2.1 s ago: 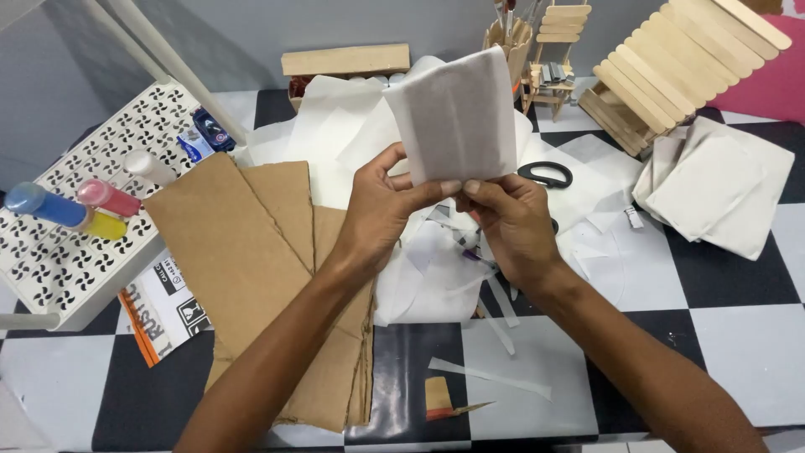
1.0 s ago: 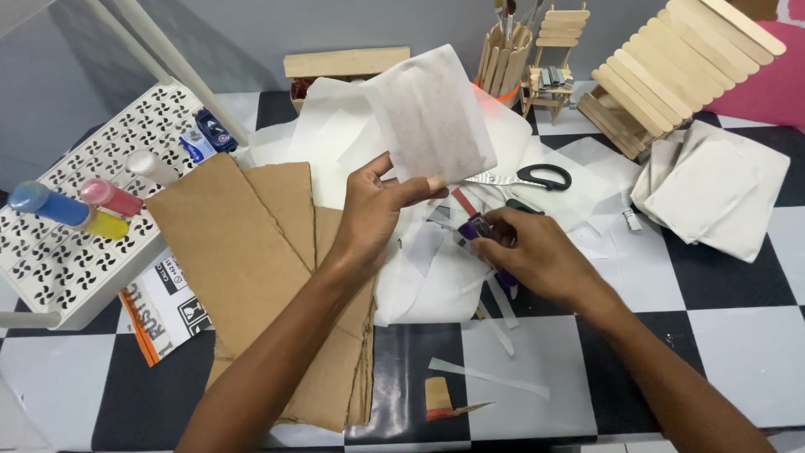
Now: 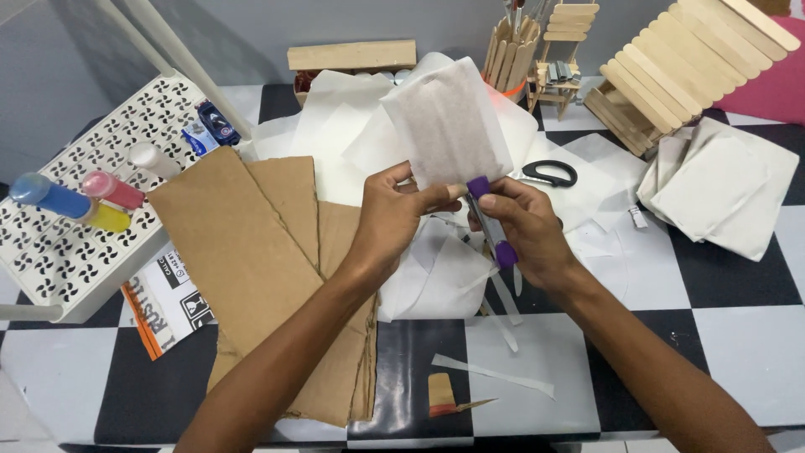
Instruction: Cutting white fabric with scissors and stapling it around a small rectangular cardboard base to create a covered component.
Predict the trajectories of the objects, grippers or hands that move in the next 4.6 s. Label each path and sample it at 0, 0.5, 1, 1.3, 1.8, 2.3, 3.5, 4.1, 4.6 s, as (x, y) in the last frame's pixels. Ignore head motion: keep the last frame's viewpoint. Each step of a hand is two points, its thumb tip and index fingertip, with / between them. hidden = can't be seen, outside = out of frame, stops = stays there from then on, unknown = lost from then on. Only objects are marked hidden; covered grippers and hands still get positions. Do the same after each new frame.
white fabric-wrapped cardboard rectangle: (448, 125) (458, 121) (458, 118) (461, 120) (463, 122) (440, 102) (455, 111) (434, 107) (469, 124)
purple and silver stapler: (491, 223) (502, 219) (500, 220) (503, 222) (505, 224) (499, 211) (482, 241) stops
left hand: (461, 190)/(456, 171) (469, 188)/(464, 170) (466, 187)/(464, 170) (467, 191)/(467, 178) (471, 192)/(471, 179) (448, 170)/(448, 171) (465, 173)/(449, 163) (444, 168)/(447, 169) (472, 185)/(472, 190)
right hand: (479, 200)/(467, 194) (490, 193)/(475, 192) (489, 192)/(475, 192) (489, 192)/(477, 196) (492, 195)/(482, 197) (491, 204)/(483, 181) (469, 176)/(465, 175) (464, 176)/(459, 152) (473, 157)/(470, 140)

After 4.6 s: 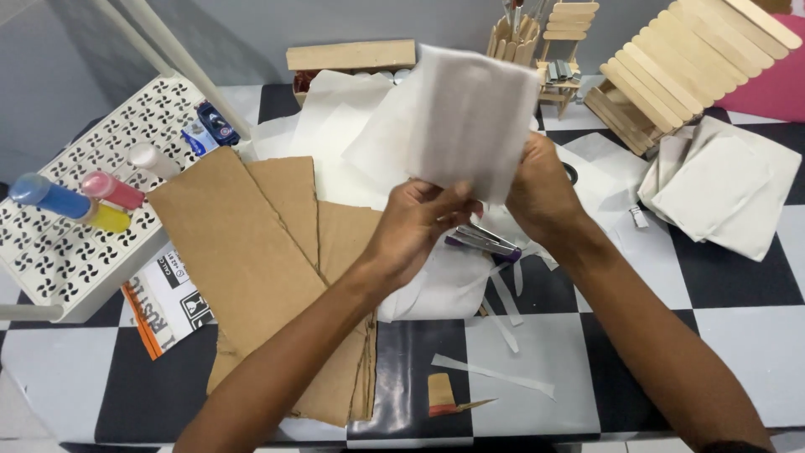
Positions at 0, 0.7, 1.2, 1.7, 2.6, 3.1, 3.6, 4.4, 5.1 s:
white fabric-wrapped cardboard rectangle: (470, 123) (419, 102) (460, 114) (437, 100) (424, 104) (436, 114) (447, 115) (449, 119) (434, 107)
purple and silver stapler: (484, 243) (484, 243) (484, 243) (484, 243) (480, 240) (495, 215) (490, 216) (492, 217) (489, 207)
left hand: (474, 184)/(474, 189) (439, 162)/(445, 168) (461, 176)/(465, 181) (442, 161)/(440, 162) (444, 158)/(431, 153) (451, 166)/(439, 165) (455, 176)/(444, 180) (463, 177)/(452, 190) (450, 163)/(442, 158)
right hand: (475, 156)/(472, 139) (457, 161)/(450, 155) (454, 187)/(447, 158) (452, 171)/(457, 169) (462, 252)/(460, 213) (492, 200)/(467, 188) (487, 194)/(465, 187) (483, 186)/(463, 189) (472, 208)/(472, 185)

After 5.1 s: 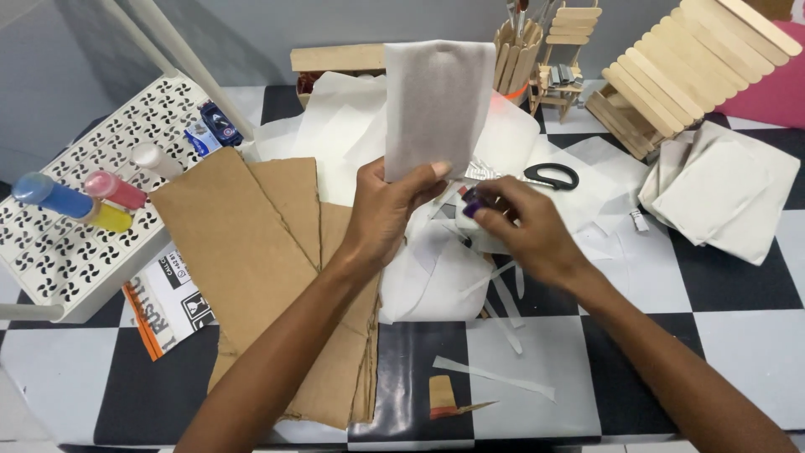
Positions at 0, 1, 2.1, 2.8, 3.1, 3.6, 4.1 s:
white fabric-wrapped cardboard rectangle: (436, 109) (473, 129) (452, 121) (457, 131) (458, 130) (461, 134) (439, 120)
purple and silver stapler: (491, 209) (487, 243) (480, 239) (487, 211) stops
left hand: (452, 165)/(444, 160) (461, 178)/(457, 161) (453, 170)/(444, 159) (457, 178)/(449, 168) (459, 178)/(448, 167) (463, 181)/(455, 174) (445, 162)/(437, 157)
right hand: (474, 210)/(474, 187) (498, 162)/(494, 164) (455, 248)/(462, 214) (489, 171)/(468, 192) (490, 167)/(471, 188) (487, 172)/(474, 189) (473, 191)/(462, 189)

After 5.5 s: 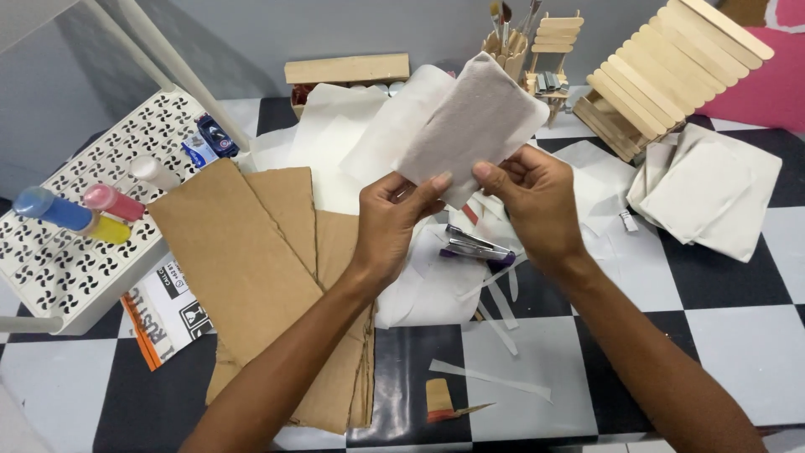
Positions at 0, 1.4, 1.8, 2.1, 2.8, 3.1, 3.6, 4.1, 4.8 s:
white fabric-wrapped cardboard rectangle: (472, 130) (486, 134) (472, 126) (468, 127) (471, 123) (447, 111) (454, 118) (456, 118) (457, 124)
purple and silver stapler: (478, 247) (478, 247) (478, 247) (478, 247) (478, 247) (473, 248) (481, 224) stops
left hand: (453, 179)/(445, 167) (462, 192)/(463, 183) (451, 185)/(446, 181) (450, 185)/(445, 181) (452, 187)/(448, 176) (437, 178)/(433, 167) (443, 183)/(439, 172) (451, 182)/(447, 181) (452, 185)/(451, 185)
right hand: (470, 165)/(473, 158) (456, 216)/(449, 173) (462, 202)/(468, 176) (444, 199)/(452, 199) (456, 195)/(461, 204) (455, 262)/(452, 228) (478, 194)/(456, 188) stops

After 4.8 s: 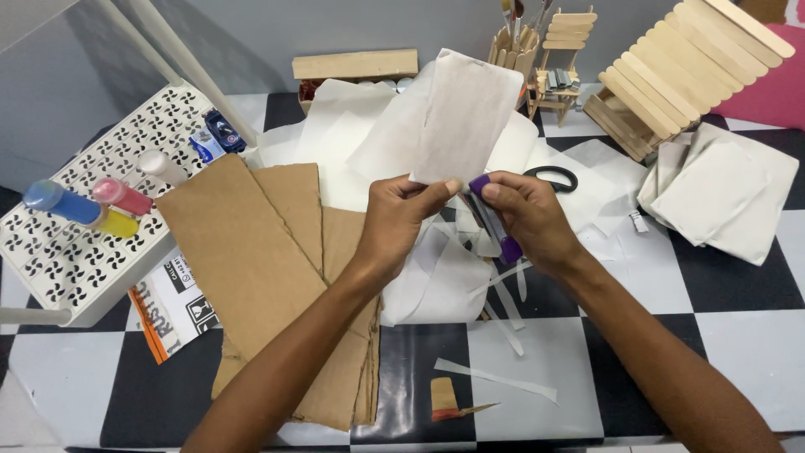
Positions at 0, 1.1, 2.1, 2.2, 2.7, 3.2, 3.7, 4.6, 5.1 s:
white fabric-wrapped cardboard rectangle: (465, 122) (457, 109) (459, 145) (452, 141) (463, 153) (473, 155) (454, 139) stops
purple and silver stapler: (493, 220) (478, 244) (485, 247) stops
left hand: (460, 183)/(458, 183) (430, 159)/(434, 155) (459, 172)/(458, 171) (450, 169)/(451, 166) (448, 174)/(456, 182) (459, 185)/(470, 194) (458, 174)/(458, 174) (464, 179)/(458, 178) (456, 176)/(452, 174)
right hand: (483, 187)/(464, 192) (460, 255)/(464, 224) (470, 171)/(469, 162) (471, 178)/(471, 169) (462, 186)/(467, 176) (484, 201)/(487, 180) (477, 181)/(476, 169) (475, 174)/(469, 171) (473, 173)/(467, 171)

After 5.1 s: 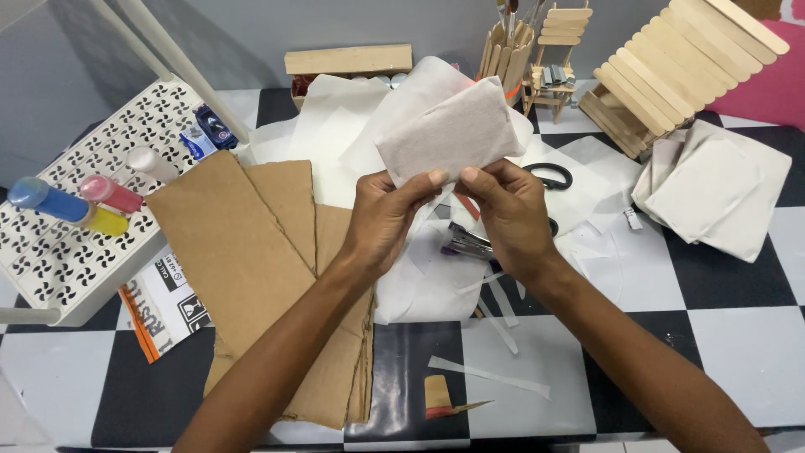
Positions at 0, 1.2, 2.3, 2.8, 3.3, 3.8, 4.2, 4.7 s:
white fabric-wrapped cardboard rectangle: (449, 138) (454, 147) (447, 178) (449, 186) (443, 184) (430, 160) (425, 151) (434, 121)
left hand: (449, 174)/(445, 172) (437, 167)/(434, 168) (443, 182)/(450, 171) (452, 188)/(454, 177) (449, 182)/(448, 172) (442, 183)/(453, 171) (455, 183)/(471, 166) (443, 165)/(436, 159)
right hand: (466, 171)/(460, 168) (505, 152)/(519, 159) (478, 165)/(493, 148) (482, 161)/(481, 165) (479, 186)/(467, 155) (490, 157)/(463, 174) (487, 171)/(473, 188) (483, 159)/(467, 173)

